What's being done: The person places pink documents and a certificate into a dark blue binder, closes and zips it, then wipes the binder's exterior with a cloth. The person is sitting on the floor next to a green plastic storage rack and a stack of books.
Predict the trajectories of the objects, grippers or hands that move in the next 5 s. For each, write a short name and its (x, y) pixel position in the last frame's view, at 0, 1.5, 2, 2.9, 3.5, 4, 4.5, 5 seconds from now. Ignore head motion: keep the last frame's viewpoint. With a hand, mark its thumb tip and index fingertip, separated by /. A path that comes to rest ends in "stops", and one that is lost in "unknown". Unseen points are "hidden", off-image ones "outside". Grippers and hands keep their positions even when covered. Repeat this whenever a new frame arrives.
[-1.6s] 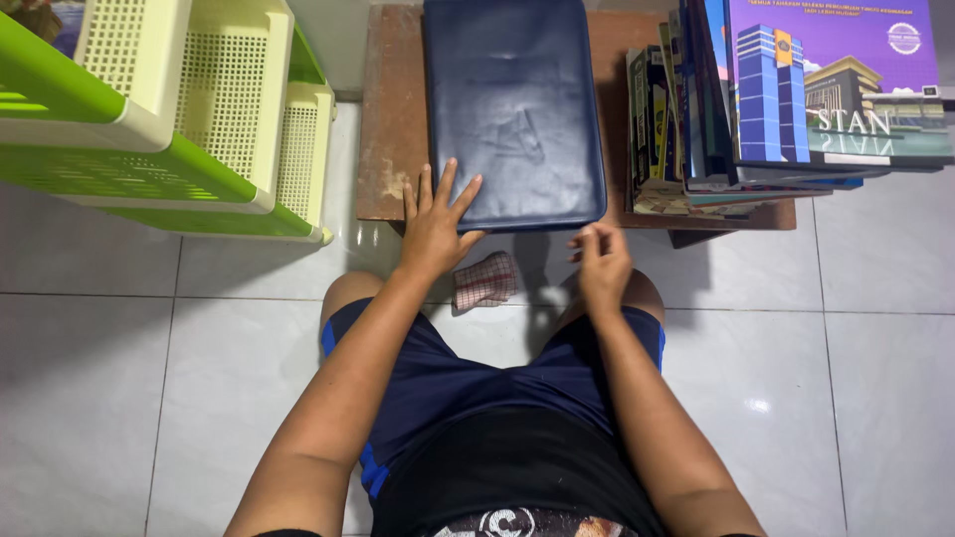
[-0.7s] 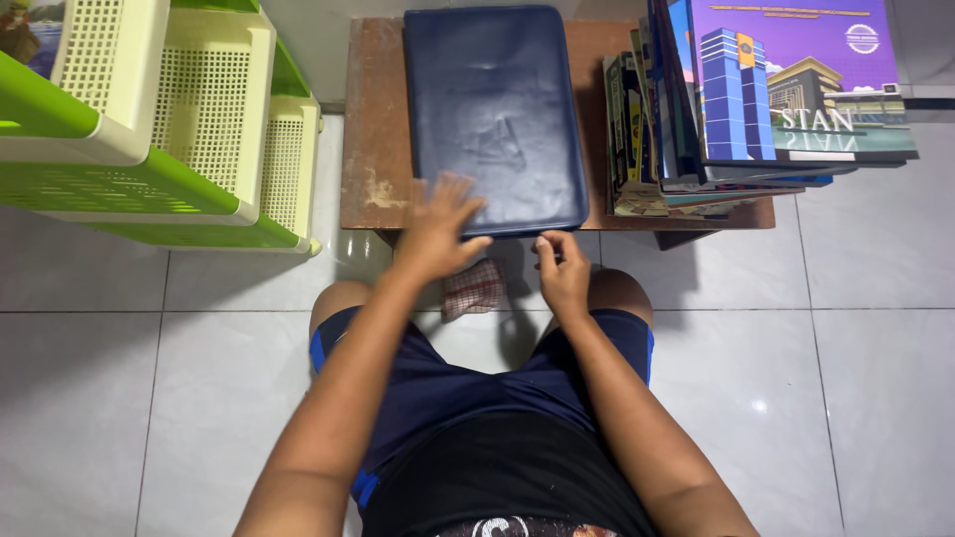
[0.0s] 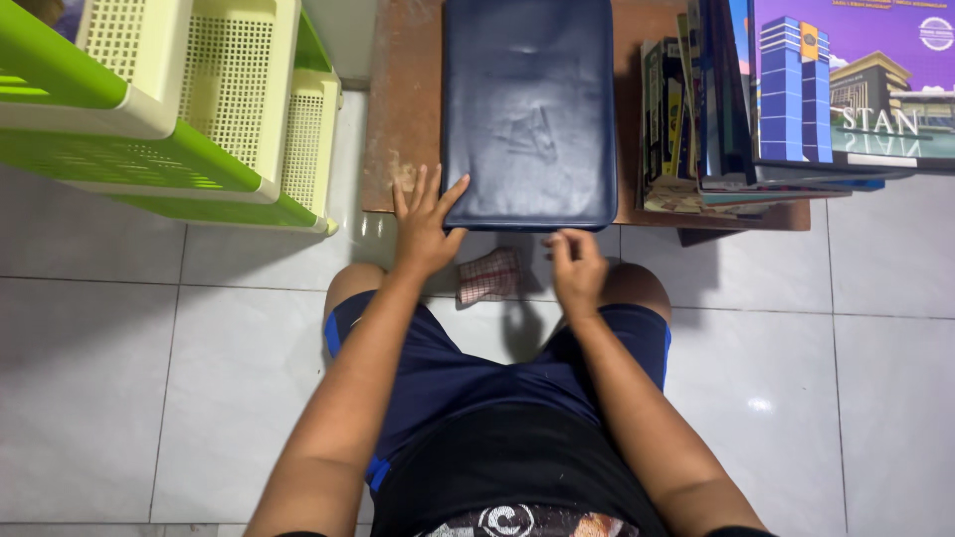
dark blue zippered binder: (530, 109) (537, 107) (538, 110) (539, 113) (542, 112) (551, 115) (534, 132) (538, 135)
left hand: (467, 228)/(467, 179) (476, 220)/(461, 190) (471, 235)/(471, 197) (466, 233)/(472, 200) (461, 241)/(473, 196) (481, 218)/(471, 193) (488, 158)/(443, 146) (486, 158)/(442, 151)
right hand: (558, 237)/(558, 236) (504, 236)/(510, 229) (497, 238)/(503, 233) (496, 239)/(500, 232) (468, 242)/(471, 234) (477, 243)/(480, 234) (555, 188)/(588, 154) (503, 311)/(490, 293)

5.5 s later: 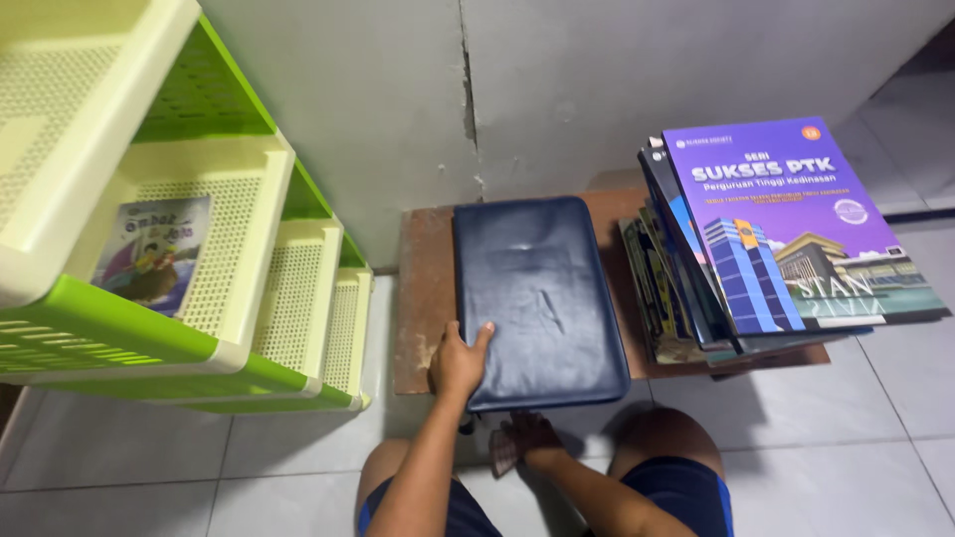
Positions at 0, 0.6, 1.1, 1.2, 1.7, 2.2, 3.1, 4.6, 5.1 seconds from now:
dark blue zippered binder: (537, 300) (529, 300) (522, 294) (517, 292) (523, 295) stops
pink and white checkered cloth: (509, 446) (574, 346) (526, 250) (525, 223) (513, 212) (544, 356) (510, 218) (470, 236) (550, 212)
left hand: (490, 328)/(453, 324) (486, 327)/(453, 305) (481, 322)/(449, 293) (478, 325)/(447, 299) stops
right hand: (522, 462)/(504, 427) (596, 366)/(580, 311) (506, 271)/(511, 241) (501, 243)/(511, 215) (493, 227)/(503, 202) (532, 380)/(534, 346) (492, 233)/(498, 207) (453, 254)/(455, 224) (534, 228)/(543, 201)

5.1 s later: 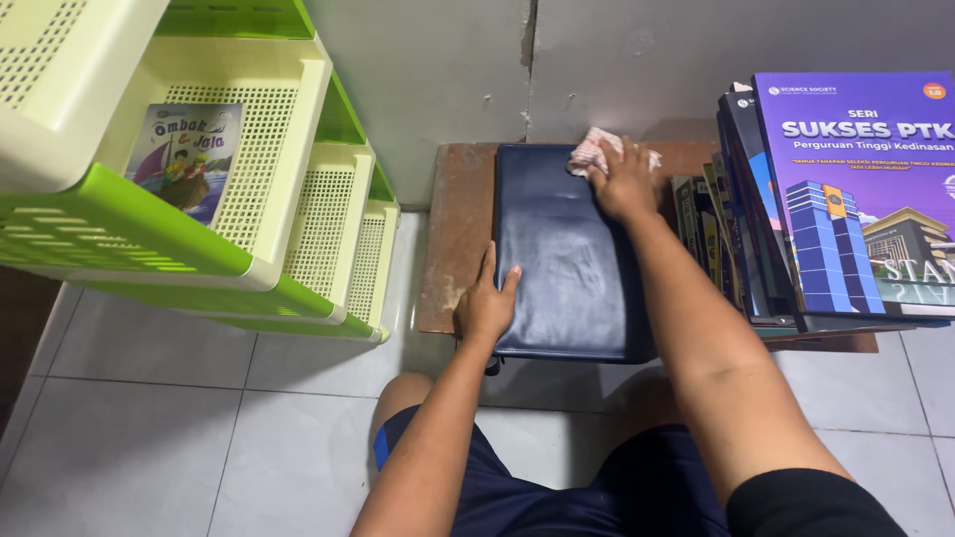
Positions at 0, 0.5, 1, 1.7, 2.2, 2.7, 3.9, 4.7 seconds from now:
dark blue zippered binder: (571, 248) (577, 245) (580, 247) (573, 252) (582, 256) (622, 259) (564, 243) (565, 251)
pink and white checkered cloth: (609, 155) (605, 292) (538, 249) (555, 241) (564, 271) (611, 199) (608, 274) (609, 167)
left hand: (519, 270)/(490, 242) (518, 268)/(490, 239) (497, 253)/(494, 238) (530, 289)/(488, 259) (526, 301)/(503, 265) (647, 333)/(606, 268) (521, 263)/(481, 244) (520, 265)/(480, 246)
right hand: (589, 171)/(603, 141) (578, 320)/(588, 283) (513, 276)/(517, 236) (534, 262)/(549, 231) (544, 289)/(561, 255) (586, 248)/(652, 147) (586, 302)/(597, 253) (574, 178)/(583, 151)

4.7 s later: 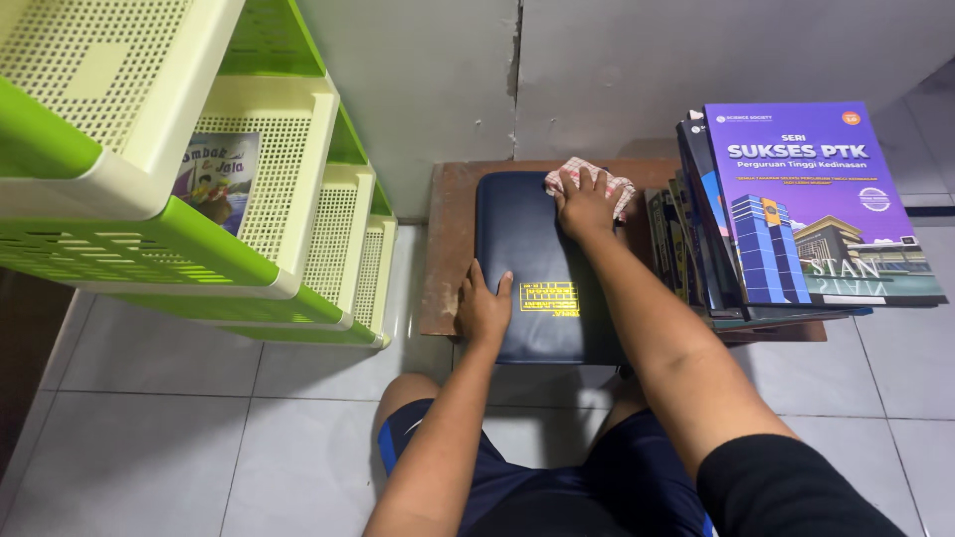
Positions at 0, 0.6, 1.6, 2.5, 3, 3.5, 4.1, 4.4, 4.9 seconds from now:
pink and white checkered cloth: (588, 185) (580, 206) (593, 229) (510, 284) (506, 217) (540, 195) (591, 260) (589, 318) (548, 268)
left hand: (510, 278)/(471, 262) (506, 284)/(477, 265) (505, 279)/(475, 263) (469, 286)/(475, 268) (491, 295)/(477, 265) stops
right hand: (556, 196)/(564, 171) (543, 213)/(564, 185) (566, 244)/(576, 215) (487, 309)/(487, 275) (477, 236)/(482, 206) (514, 211)/(521, 184) (562, 280)/(572, 249) (560, 344)/(567, 307) (521, 288)/(527, 255)

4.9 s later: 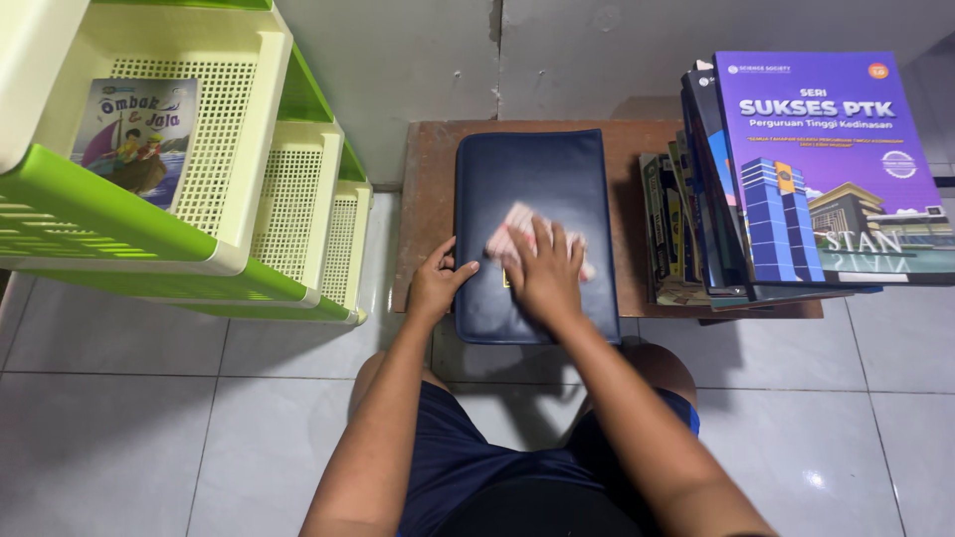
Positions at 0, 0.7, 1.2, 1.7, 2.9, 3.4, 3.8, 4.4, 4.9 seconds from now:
pink and white checkered cloth: (533, 242) (511, 155) (502, 190) (499, 303) (569, 153) (468, 168) (538, 144) (576, 260) (505, 307)
left hand: (473, 268)/(453, 240) (481, 269)/(459, 239) (467, 262)/(461, 242) (454, 258)/(456, 242) (470, 262)/(456, 245) (474, 261)/(461, 244) (476, 263)/(462, 245) (470, 262)/(456, 244) (465, 260)/(456, 243)
right hand: (504, 263)/(511, 228) (480, 164)/(495, 132) (472, 211)/(482, 178) (467, 332)/(471, 291) (533, 160)/(554, 130) (438, 189)/(448, 155) (506, 159)/(519, 129) (547, 283)/(560, 251) (477, 339)/(480, 300)

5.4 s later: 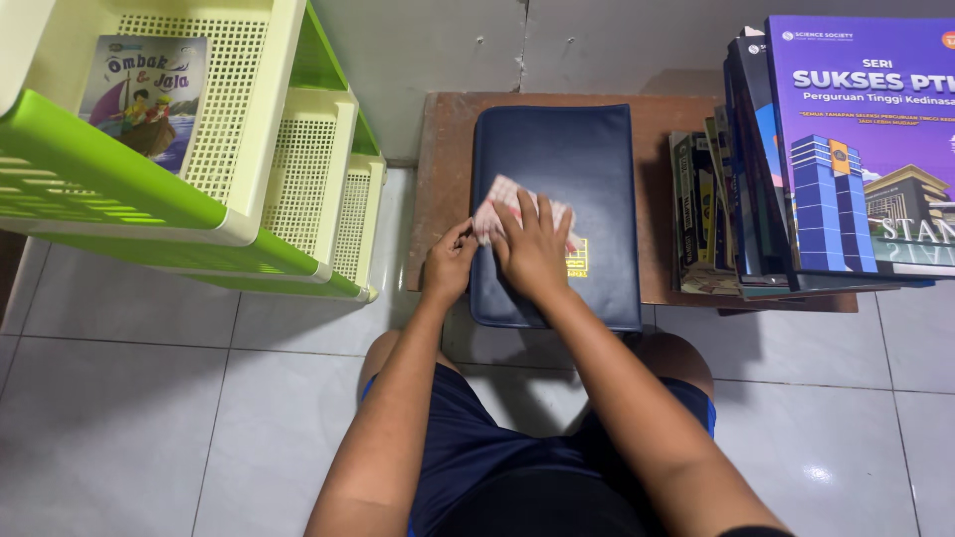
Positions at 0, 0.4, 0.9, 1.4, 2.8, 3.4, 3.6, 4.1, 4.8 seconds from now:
dark blue zippered binder: (555, 213) (554, 213) (554, 215) (553, 213) (614, 164) (608, 182) (611, 184) (643, 202) (627, 176)
pink and white checkered cloth: (516, 215) (501, 141) (574, 116) (594, 235) (590, 51) (605, 100) (606, 157) outside (628, 269)
left hand: (476, 238)/(473, 220) (486, 240)/(474, 220) (487, 242)/(471, 222) (486, 240)/(470, 219) (617, 275)/(607, 193) (646, 276)/(613, 191) (659, 300)/(617, 196) (705, 332)/(661, 224) (636, 343)/(606, 278)
right hand: (493, 237)/(496, 202) (470, 159)/(479, 125) (543, 130)/(555, 100) (563, 255)/(573, 223) (603, 83)/(604, 33) (597, 127)/(634, 108) (604, 190)/(638, 156) (613, 30)/(655, 6) (609, 319)/(648, 241)

